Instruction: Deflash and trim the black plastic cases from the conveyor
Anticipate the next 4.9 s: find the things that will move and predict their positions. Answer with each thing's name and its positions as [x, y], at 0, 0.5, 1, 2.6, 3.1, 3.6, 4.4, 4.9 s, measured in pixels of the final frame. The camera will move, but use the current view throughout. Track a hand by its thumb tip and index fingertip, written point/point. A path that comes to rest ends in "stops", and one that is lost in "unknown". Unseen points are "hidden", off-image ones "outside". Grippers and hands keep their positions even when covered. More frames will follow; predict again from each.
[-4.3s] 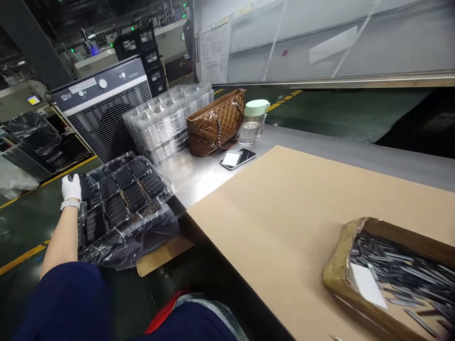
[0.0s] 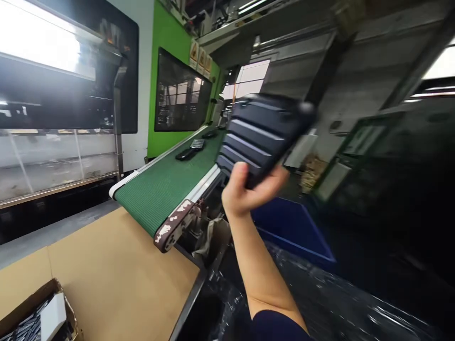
black ribbed plastic case: [262, 135] [377, 207] outside outside outside hidden hidden hidden
right hand: [239, 157]/[250, 151] [327, 195]/[316, 195] outside outside outside unknown

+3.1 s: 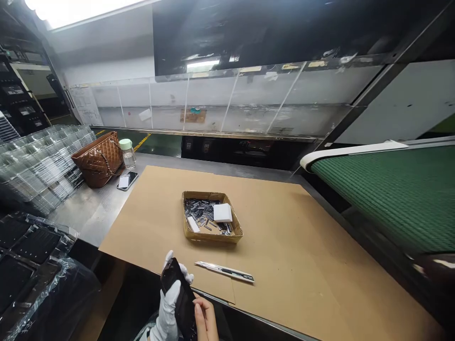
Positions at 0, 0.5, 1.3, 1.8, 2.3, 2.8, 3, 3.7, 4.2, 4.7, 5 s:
black ribbed plastic case: [180, 296] [158, 275] [172, 287] [174, 297] [172, 296] [176, 301] [176, 302] [172, 299] [169, 301] [167, 298] [167, 296]
silver utility knife: [226, 272] [226, 272] [210, 290] hidden hidden hidden [175, 286] [177, 294] [175, 295] [173, 292] [172, 291]
left hand: [176, 273]/[169, 252] [156, 257]/[149, 243] [157, 255]/[165, 241] [163, 272]/[172, 255] [159, 275]/[169, 258] [161, 281]/[171, 260] [159, 282]/[170, 261] [154, 286]/[166, 266] [160, 289]/[168, 273] [147, 285]/[161, 268] [150, 284]/[161, 267]
right hand: [196, 300]/[187, 299] [204, 326]/[195, 317] [208, 291]/[201, 269] [184, 292]/[177, 263] [184, 292]/[178, 262] [186, 300]/[179, 267] [185, 302]/[175, 270] [183, 303]/[174, 269] [182, 301]/[173, 269] [178, 298]/[171, 268] [177, 298]/[169, 268]

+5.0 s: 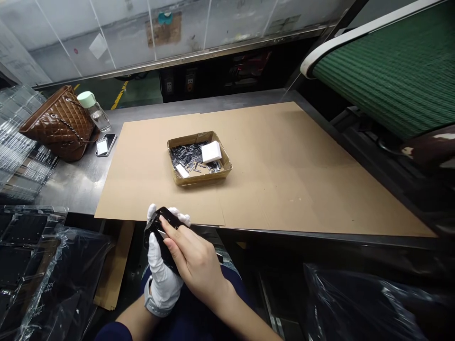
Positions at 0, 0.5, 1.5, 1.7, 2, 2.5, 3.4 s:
black ribbed plastic case: [164, 239] [172, 241] [185, 263] [186, 271] [187, 279] [180, 253] [179, 283]
silver utility knife: [164, 235] [188, 221] [220, 203] stops
white sponge block: [211, 152] [211, 152] [205, 153] [201, 155] [200, 161] [196, 201] [189, 271]
left hand: [145, 234]/[154, 217] [144, 217]/[157, 202] [186, 263]/[181, 256] [190, 276]/[185, 265] [190, 283]/[192, 287] [183, 261]/[191, 258] [194, 285]/[200, 271]
right hand: [168, 240]/[158, 217] [194, 225]/[181, 206] [198, 161]/[206, 149] [201, 162]/[206, 152] [201, 163]/[204, 157] [200, 202]/[194, 192] [185, 280]/[183, 266]

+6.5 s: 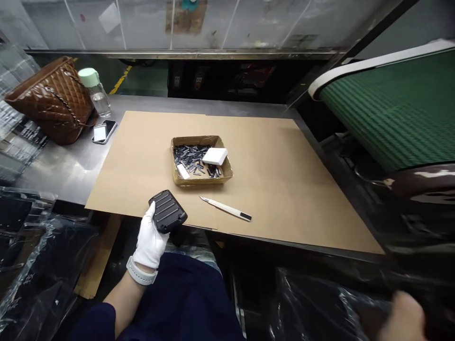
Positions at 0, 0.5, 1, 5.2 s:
orange air blow gun: hidden hidden [211, 277] outside
black ribbed plastic case: [168, 210] [161, 224] [139, 239] outside
left hand: [154, 203]/[162, 197] [157, 210]/[159, 205] [143, 241]/[145, 241] unknown

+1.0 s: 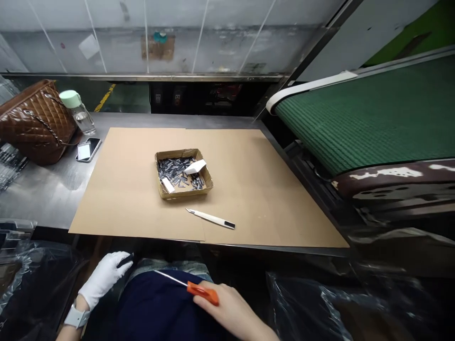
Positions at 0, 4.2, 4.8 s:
orange air blow gun: [201, 292] outside outside
black ribbed plastic case: [127, 260] outside outside
right hand: [197, 293]/[199, 302] outside outside

